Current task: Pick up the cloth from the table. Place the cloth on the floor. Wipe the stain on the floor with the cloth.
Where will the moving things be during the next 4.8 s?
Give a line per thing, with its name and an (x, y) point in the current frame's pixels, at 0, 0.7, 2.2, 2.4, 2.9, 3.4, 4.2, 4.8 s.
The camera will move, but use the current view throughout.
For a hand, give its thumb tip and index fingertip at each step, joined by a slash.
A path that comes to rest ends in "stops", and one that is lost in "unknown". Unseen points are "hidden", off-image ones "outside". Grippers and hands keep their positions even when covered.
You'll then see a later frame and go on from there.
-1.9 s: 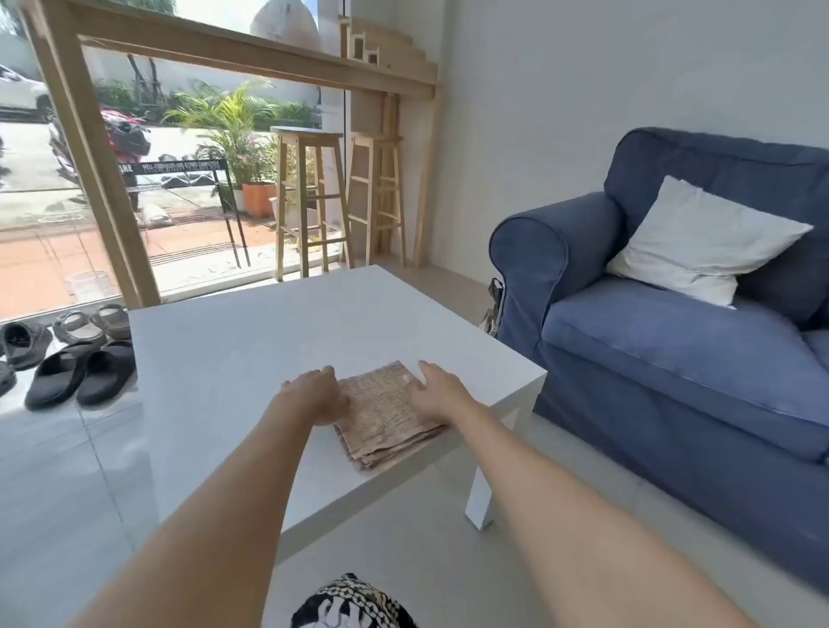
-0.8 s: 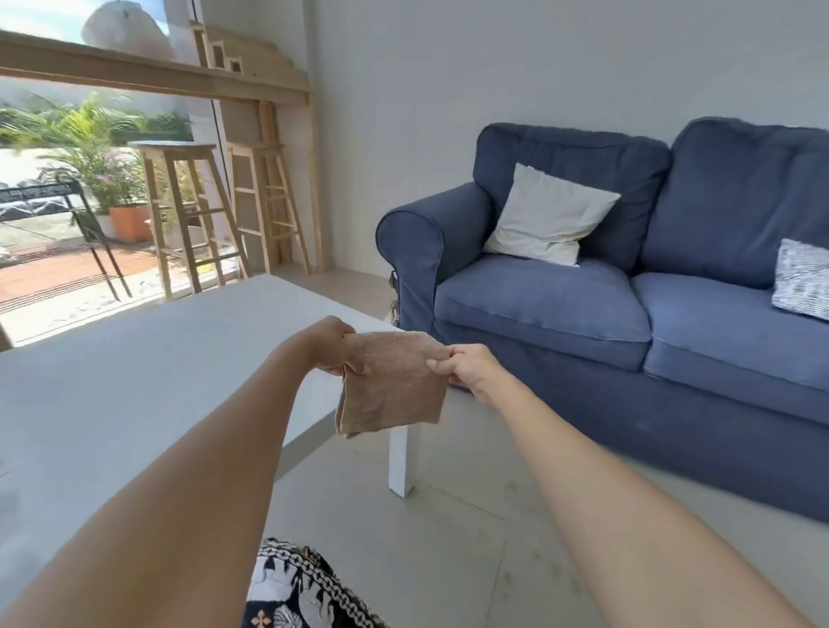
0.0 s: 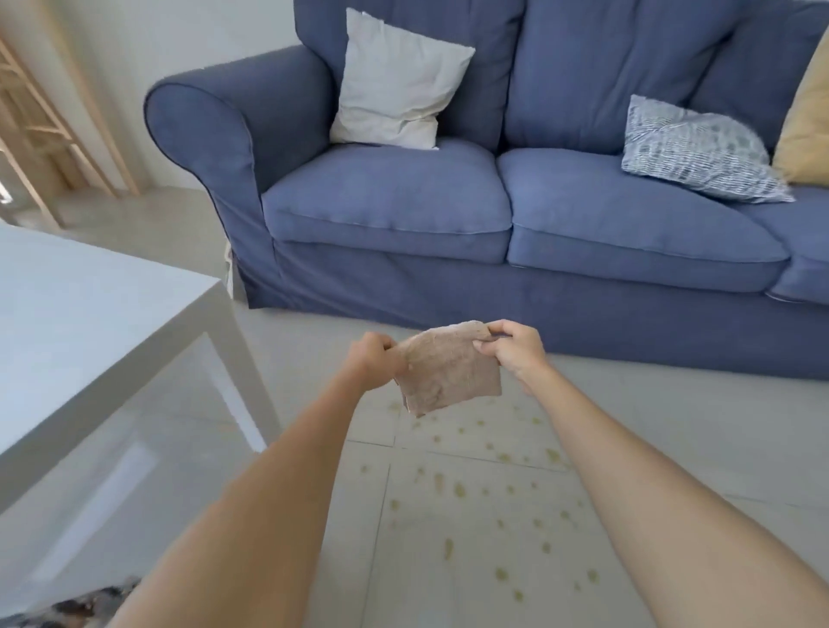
beige folded cloth: (447, 369) (459, 385) (450, 372) (425, 364) (400, 398) (442, 391) (390, 471) (410, 457)
left hand: (402, 363)/(398, 366) (431, 385)/(429, 385) (366, 386)/(365, 370) (364, 386)/(362, 369) (344, 417)/(336, 398) (339, 428)/(331, 407) (333, 447)/(329, 427) (343, 484)/(342, 458)
right hand: (472, 346)/(473, 336) (469, 366)/(469, 358) (432, 368)/(437, 355) (405, 361)/(406, 348) (384, 402)/(378, 387) (420, 385)/(428, 369) (370, 475)/(366, 453) (388, 457)/(389, 437)

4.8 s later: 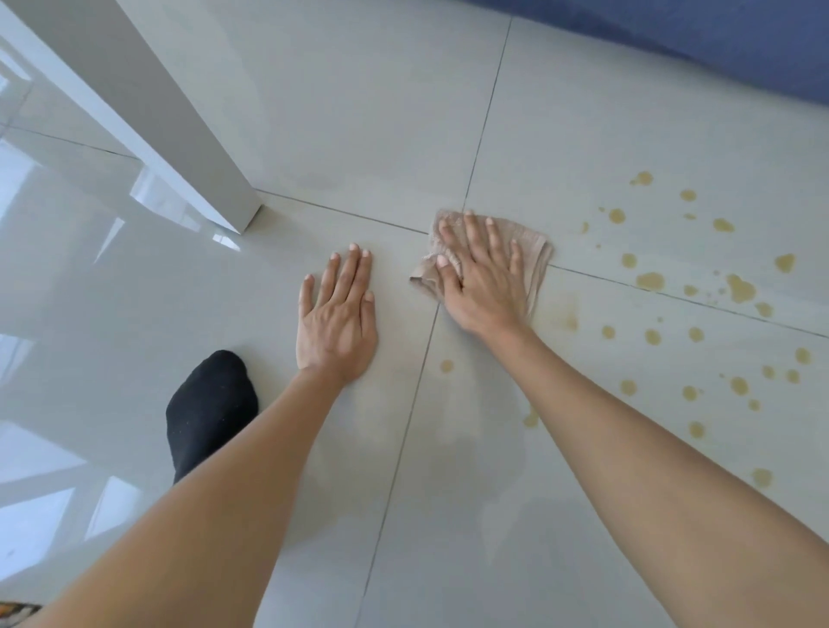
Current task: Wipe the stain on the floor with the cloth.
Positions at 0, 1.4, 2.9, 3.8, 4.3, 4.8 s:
beige folded cloth: (483, 262) (613, 455) (816, 338) (784, 292) (619, 214) (804, 270)
left hand: (363, 293)/(361, 249) (461, 318)/(459, 270) (472, 316)/(457, 274) (494, 289)/(482, 247) stops
right hand: (444, 258)/(447, 222) (581, 461)/(580, 412) (790, 314)/(813, 293) (750, 279)/(760, 250) (585, 208)/(585, 174) (775, 260)/(784, 232)

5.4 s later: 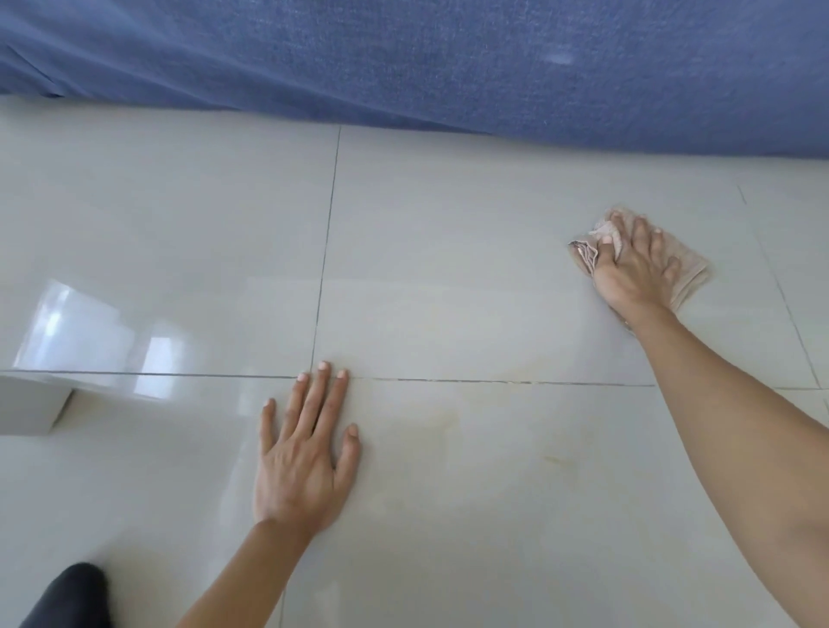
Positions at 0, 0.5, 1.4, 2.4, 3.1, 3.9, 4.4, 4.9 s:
beige folded cloth: (641, 262) (426, 207) (403, 258) (694, 318) (353, 285) (525, 330) (700, 337) (718, 409)
left hand: (348, 429)/(339, 371) (349, 432)/(340, 375) (345, 429)/(335, 373) (348, 429)/(336, 374) (334, 479)/(318, 418) (330, 483)/(314, 418) (332, 485)/(317, 420) (330, 492)/(309, 426)
right hand: (605, 243)/(617, 219) (387, 199)/(391, 172) (375, 264)/(361, 235) (661, 296)/(678, 274) (308, 287)/(310, 251) (499, 334)/(485, 300) (670, 334)/(665, 301) (677, 392)/(694, 360)

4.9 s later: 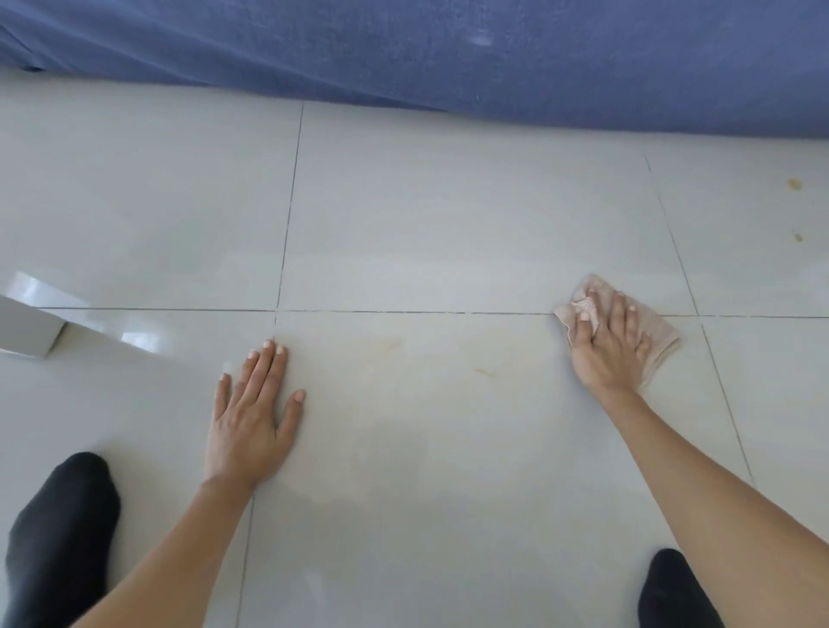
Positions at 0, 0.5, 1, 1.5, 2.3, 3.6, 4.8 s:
beige folded cloth: (618, 330) (377, 286) (334, 334) (572, 331) (566, 396) (480, 408) (489, 437)
left hand: (296, 393)/(279, 346) (294, 435)/(271, 384) (292, 433)/(269, 382) (293, 436)/(272, 382) (271, 493)/(243, 438) (270, 494)/(242, 439) (274, 587)/(243, 520)
right hand: (586, 318)/(602, 293) (340, 289)/(346, 256) (306, 350)/(292, 319) (552, 337)/(539, 305) (529, 383)/(547, 351) (459, 424)/(444, 385) (450, 428)/(466, 391)

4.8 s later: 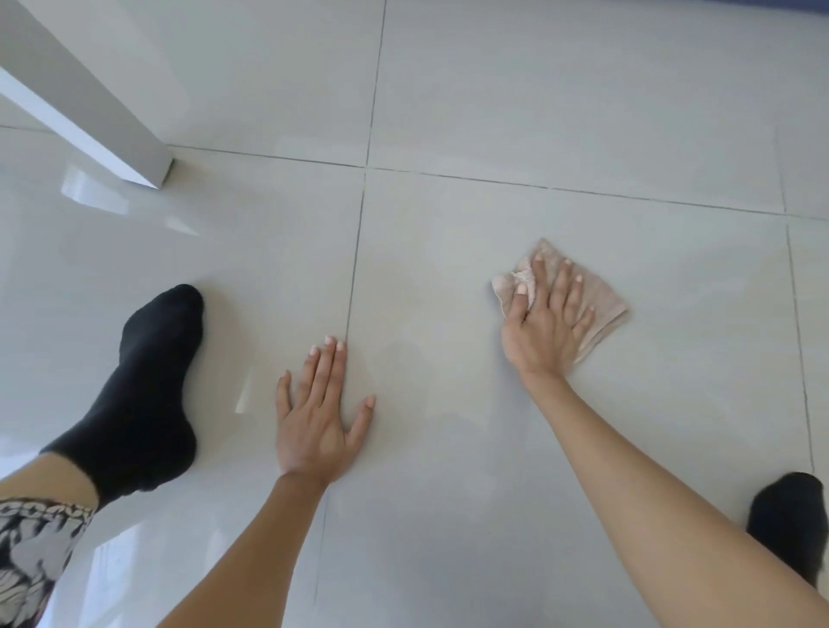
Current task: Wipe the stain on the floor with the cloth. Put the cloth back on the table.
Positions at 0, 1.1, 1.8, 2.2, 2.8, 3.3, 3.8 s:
beige folded cloth: (560, 302) (635, 357) (662, 418) (514, 372) (482, 439) (482, 457) (489, 474)
left hand: (364, 398)/(336, 348) (361, 398)/(334, 346) (362, 396)/(333, 345) (363, 396)/(334, 345) (358, 394)/(333, 346) (410, 408)/(400, 379) (422, 426)/(426, 413)
right hand: (523, 291)/(541, 261) (610, 362)/(605, 323) (632, 404)/(659, 380) (478, 367)/(496, 331) (455, 461)/(447, 416) (513, 415)/(517, 376) (548, 426)/(535, 425)

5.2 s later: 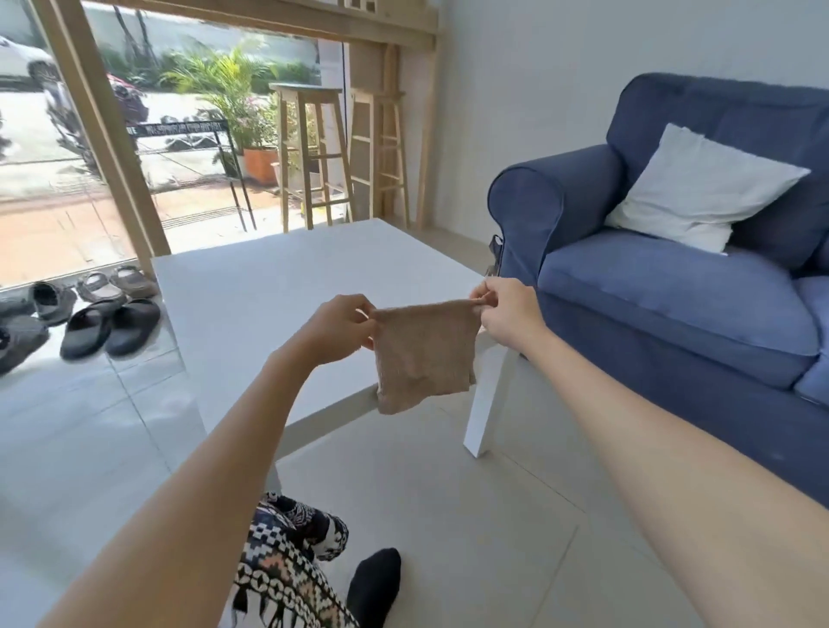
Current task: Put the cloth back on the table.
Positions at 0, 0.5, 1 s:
beige folded cloth: (425, 354) (397, 335) (385, 336)
left hand: (373, 323)/(377, 325) (336, 313)/(341, 315) (376, 335)/(346, 313)
right hand: (482, 310)/(469, 305) (420, 292)/(411, 289) (396, 307)/(390, 294)

